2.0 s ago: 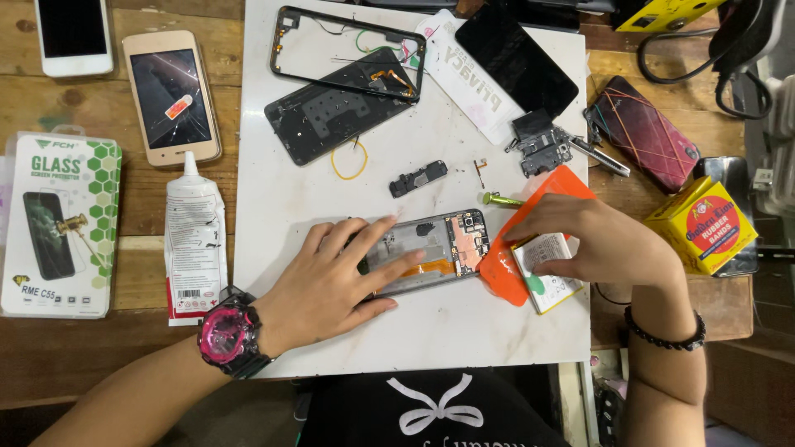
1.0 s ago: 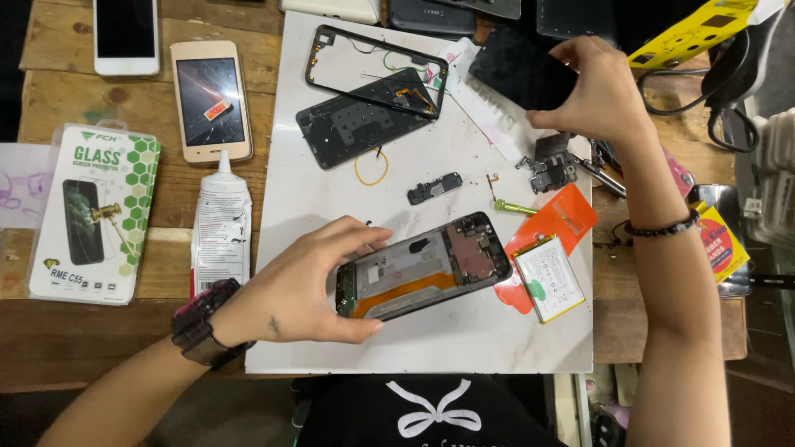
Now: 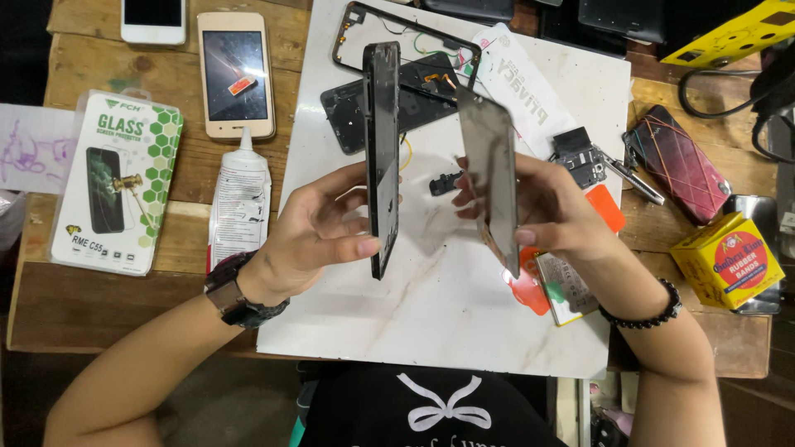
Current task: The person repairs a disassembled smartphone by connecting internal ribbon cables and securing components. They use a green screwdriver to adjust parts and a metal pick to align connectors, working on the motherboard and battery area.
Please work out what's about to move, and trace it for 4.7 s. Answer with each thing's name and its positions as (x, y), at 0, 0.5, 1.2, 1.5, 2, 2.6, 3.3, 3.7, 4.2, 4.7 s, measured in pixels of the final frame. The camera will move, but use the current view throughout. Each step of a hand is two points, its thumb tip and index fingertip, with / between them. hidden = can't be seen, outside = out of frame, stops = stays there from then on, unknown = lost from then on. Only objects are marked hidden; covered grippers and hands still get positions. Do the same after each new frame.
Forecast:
open phone chassis with motherboard and orange ribbon cables: (383, 159) (389, 161) (400, 168) (438, 177) (466, 177) (474, 186) (465, 210) (461, 216) (454, 219) (444, 224)
black phone display panel: (489, 176) (449, 206) (438, 211) (463, 201) (505, 195) hidden hidden hidden hidden hidden
left hand: (372, 249)/(388, 169) (381, 248)/(390, 168) (392, 258)/(396, 167) (421, 272)/(417, 170) (434, 267)/(385, 129) (433, 275)/(397, 140) (419, 280)/(407, 154) (417, 281)/(410, 158) (412, 283)/(407, 158) (403, 284)/(399, 160)
right hand: (515, 238)/(466, 171) (470, 265)/(443, 186) (458, 268)/(435, 189) (464, 258)/(452, 171) (468, 253)/(464, 184) (466, 256)/(471, 174) (454, 272)/(463, 172) (455, 275)/(453, 182) (453, 280)/(454, 182) (448, 289)/(442, 192)

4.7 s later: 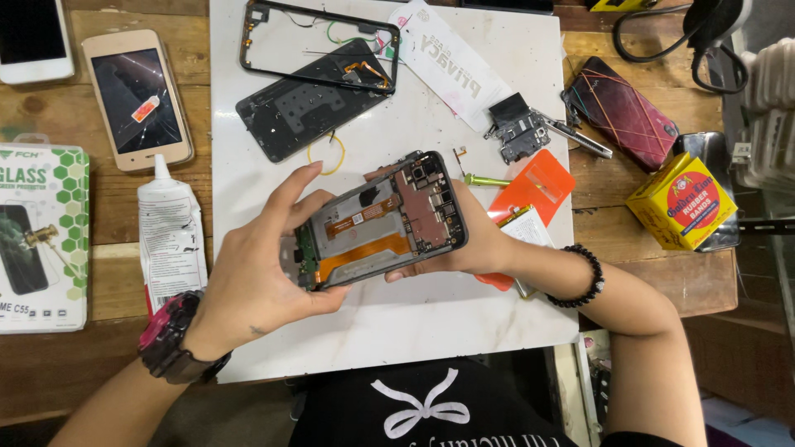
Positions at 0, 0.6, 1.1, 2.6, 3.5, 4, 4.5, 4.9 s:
open phone chassis with motherboard and orange ribbon cables: (379, 221) (378, 258) (378, 251) stops
red phone wrapped in rubber bands: (624, 113) (624, 113) (624, 113) (625, 102) (607, 109) stops
left hand: (346, 292)/(314, 163) (327, 309)/(341, 189) (335, 307)/(352, 201) (349, 293)/(353, 200) (327, 308)/(327, 202) (329, 310)/(330, 202) (310, 292)/(304, 198) (314, 288)/(306, 193)
right hand: (391, 290)/(369, 188) (621, 106)/(641, 45) (617, 131)/(633, 48) (601, 100)/(648, 74) (434, 285)/(412, 233) stops

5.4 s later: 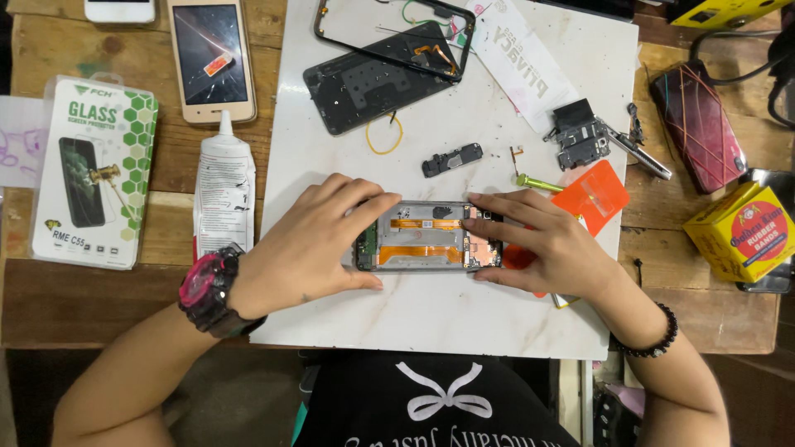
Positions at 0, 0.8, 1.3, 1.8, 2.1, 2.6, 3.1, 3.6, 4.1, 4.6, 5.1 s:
left hand: (378, 291)/(395, 198) (375, 284)/(392, 198) (373, 281)/(390, 200) (377, 282)/(395, 200) (376, 281)/(394, 199) (412, 313)/(438, 232) (437, 291)/(454, 221) (434, 272)/(444, 222) (437, 257)/(448, 218) (433, 255)/(450, 220) (430, 254)/(438, 218)

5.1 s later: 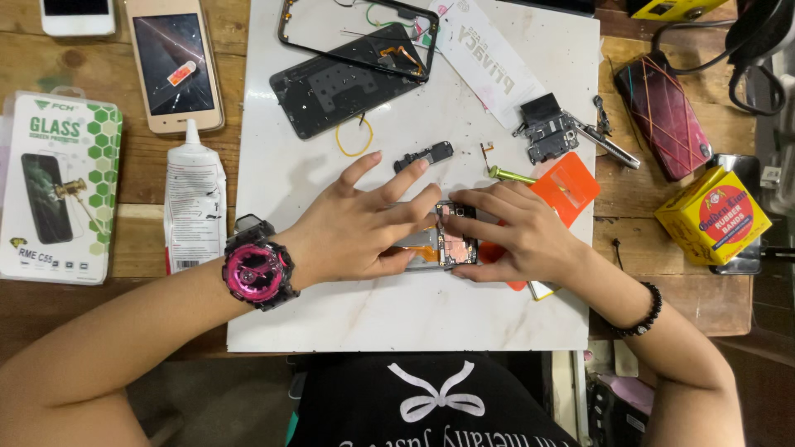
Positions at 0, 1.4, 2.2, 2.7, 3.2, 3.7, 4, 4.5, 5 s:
open phone chassis with motherboard and orange ribbon cables: (407, 235) (407, 228) (403, 239) (406, 243) (407, 240) (426, 216) (426, 212) (430, 221) (430, 221)
small black speaker module: (425, 155) (425, 155) (425, 155) (433, 157) (396, 192) (384, 218) (391, 195) (417, 141) (428, 159)
left hand: (413, 252)/(420, 217) (353, 263)/(354, 180) (349, 199)/(349, 201) (345, 183)/(346, 180) (333, 287)/(364, 192) (370, 267)/(365, 187) (365, 258)/(366, 182) (366, 232)/(356, 158) (350, 187)/(343, 151)
right hand: (457, 268)/(448, 222) (457, 263)/(448, 189) (455, 262)/(441, 207) (443, 168)/(439, 142) (415, 184)/(396, 171) (393, 207)/(380, 194) (404, 181)/(400, 163) (425, 117)/(424, 104) (471, 25)/outside

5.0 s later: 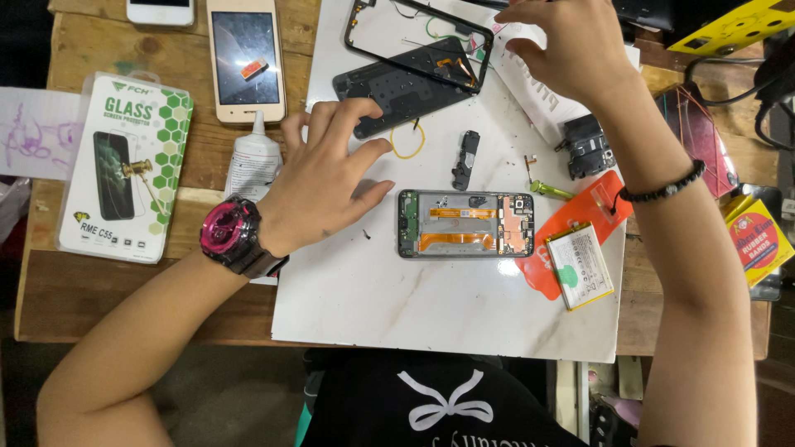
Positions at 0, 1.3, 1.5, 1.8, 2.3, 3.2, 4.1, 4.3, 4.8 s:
thin black antenna cable: hidden (497, 268) (499, 266) (505, 266) (507, 266) (506, 266) (504, 264) (505, 264) (519, 271)
left hand: (387, 189)/(385, 154) (462, 284)/(481, 268) (478, 283)/(489, 261) (474, 271)/(487, 258) (476, 268)/(487, 258) (480, 265)/(477, 261) (494, 256)/(483, 254) (491, 258)/(478, 257) (503, 272)/(503, 260)
right hand: (513, 46)/(511, 22) (511, 273)/(513, 262) (510, 270)/(513, 259) (522, 271)/(524, 256) (547, 279)/(535, 262) (537, 277)/(524, 261) (535, 276)/(525, 261) (538, 274)/(526, 257) (527, 278)/(528, 265)

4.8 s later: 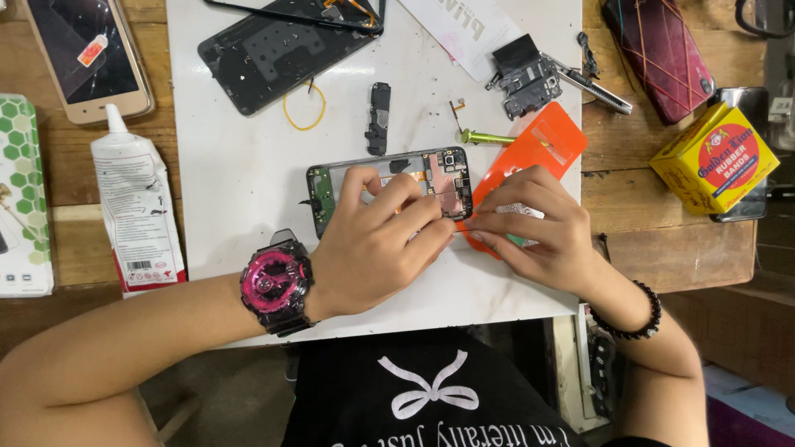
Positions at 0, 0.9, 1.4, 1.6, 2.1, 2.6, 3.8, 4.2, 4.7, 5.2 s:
thin black antenna cable: (463, 231) (449, 242) (435, 228) (425, 234) (424, 236) (423, 234) (427, 238) (427, 241) stops
left hand: (442, 237)/(439, 224) (420, 259)/(419, 251) (414, 252)/(405, 249) (414, 257)/(402, 253) (421, 264)/(406, 264) (422, 267)/(407, 267) (421, 274)/(406, 272) (421, 273)/(407, 273) (421, 268)/(410, 277) (412, 252)/(409, 269)
right hand: (478, 234)/(474, 221) (464, 248)/(470, 220) (455, 216)/(469, 212) (441, 232)/(423, 238) (448, 211)/(432, 213) (441, 208)/(434, 218) (478, 179)/(477, 189) (440, 209)/(441, 220) (449, 212)/(449, 224) (473, 220)/(472, 233)

